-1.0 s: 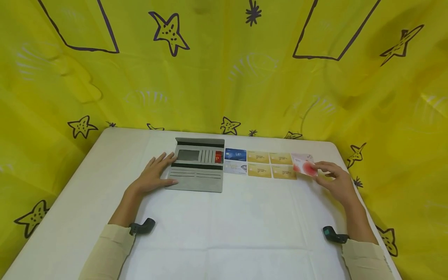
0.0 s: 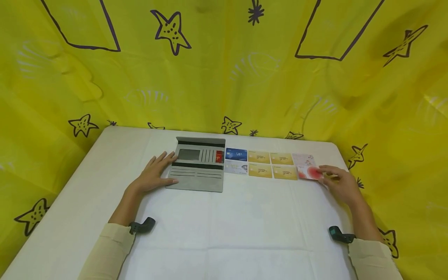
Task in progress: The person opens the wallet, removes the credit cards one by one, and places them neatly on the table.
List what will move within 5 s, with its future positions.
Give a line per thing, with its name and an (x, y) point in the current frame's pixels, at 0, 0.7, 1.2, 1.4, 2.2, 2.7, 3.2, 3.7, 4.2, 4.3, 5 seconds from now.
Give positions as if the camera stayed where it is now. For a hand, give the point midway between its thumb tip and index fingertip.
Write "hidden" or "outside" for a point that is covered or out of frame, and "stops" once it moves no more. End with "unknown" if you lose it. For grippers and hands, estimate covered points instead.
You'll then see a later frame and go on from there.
right hand: (323, 174) (323, 175) (321, 175) (321, 174) (314, 172) (298, 165) (277, 162) (257, 162) (244, 161) (242, 160) (230, 159)

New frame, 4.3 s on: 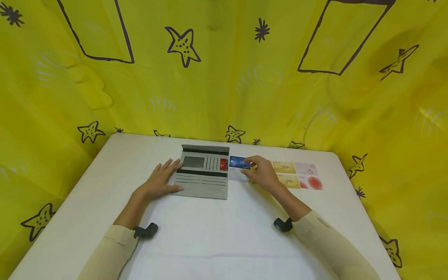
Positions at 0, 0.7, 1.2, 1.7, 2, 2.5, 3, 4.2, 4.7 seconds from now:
red VIP card: (224, 165) (224, 165) (224, 165) (223, 164) (223, 164) (224, 164) (224, 164) (231, 162) (237, 161)
right hand: (246, 167) (234, 166) (228, 164) (226, 164) (225, 165) (227, 164) (226, 164) (240, 164) (246, 163)

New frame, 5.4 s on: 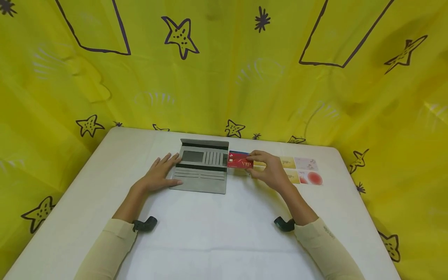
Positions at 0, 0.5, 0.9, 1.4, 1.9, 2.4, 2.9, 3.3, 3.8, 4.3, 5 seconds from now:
red VIP card: (240, 161) (241, 165) (243, 170) (245, 171) (245, 173) (242, 179) (240, 183) stops
right hand: (250, 164) (252, 169) (254, 173) (256, 175) (256, 178) (251, 182) (250, 186) (249, 186) (249, 186) (249, 182) (246, 169)

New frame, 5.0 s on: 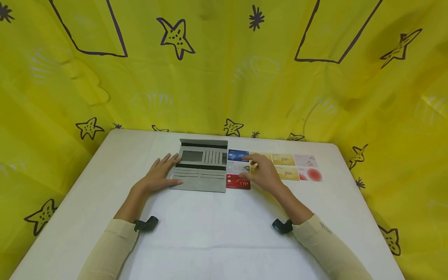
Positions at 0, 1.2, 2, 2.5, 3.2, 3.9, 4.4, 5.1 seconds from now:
black VIP card: (225, 158) (225, 158) (225, 158) (225, 158) (226, 157) (227, 157) (229, 156) (237, 156)
right hand: (245, 167) (229, 158) (227, 159) (227, 159) (227, 157) (228, 157) (231, 158) (244, 159)

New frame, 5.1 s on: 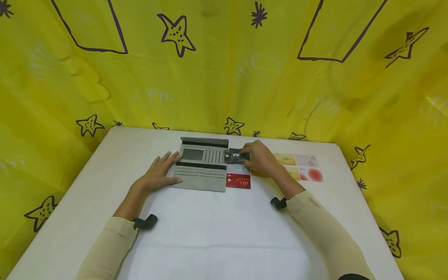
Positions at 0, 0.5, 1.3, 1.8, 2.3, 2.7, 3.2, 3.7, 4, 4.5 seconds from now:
black VIP card: (237, 155) (238, 156) (245, 161) (252, 168) (258, 173) (263, 175) (265, 181) (265, 185) stops
right hand: (244, 158) (248, 160) (255, 165) (263, 172) (269, 177) (274, 180) (277, 185) (276, 187) stops

